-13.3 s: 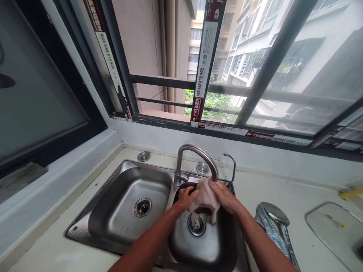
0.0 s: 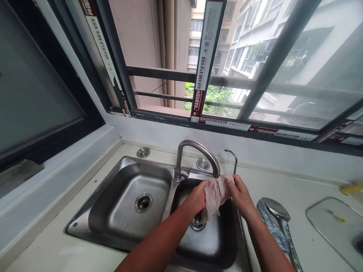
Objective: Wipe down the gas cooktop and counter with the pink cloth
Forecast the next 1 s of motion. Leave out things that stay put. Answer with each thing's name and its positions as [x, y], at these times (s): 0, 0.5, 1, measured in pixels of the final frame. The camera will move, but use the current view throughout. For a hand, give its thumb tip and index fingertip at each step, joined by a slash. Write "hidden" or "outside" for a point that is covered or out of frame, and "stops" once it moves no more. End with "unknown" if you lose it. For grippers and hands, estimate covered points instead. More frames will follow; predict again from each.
pink cloth: [215, 194] [214, 194] [209, 190]
left hand: [211, 178]/[218, 185] [204, 182]/[205, 186] [211, 184]/[207, 191]
right hand: [226, 179]/[225, 181] [228, 177]/[226, 179] [205, 191]/[206, 183]

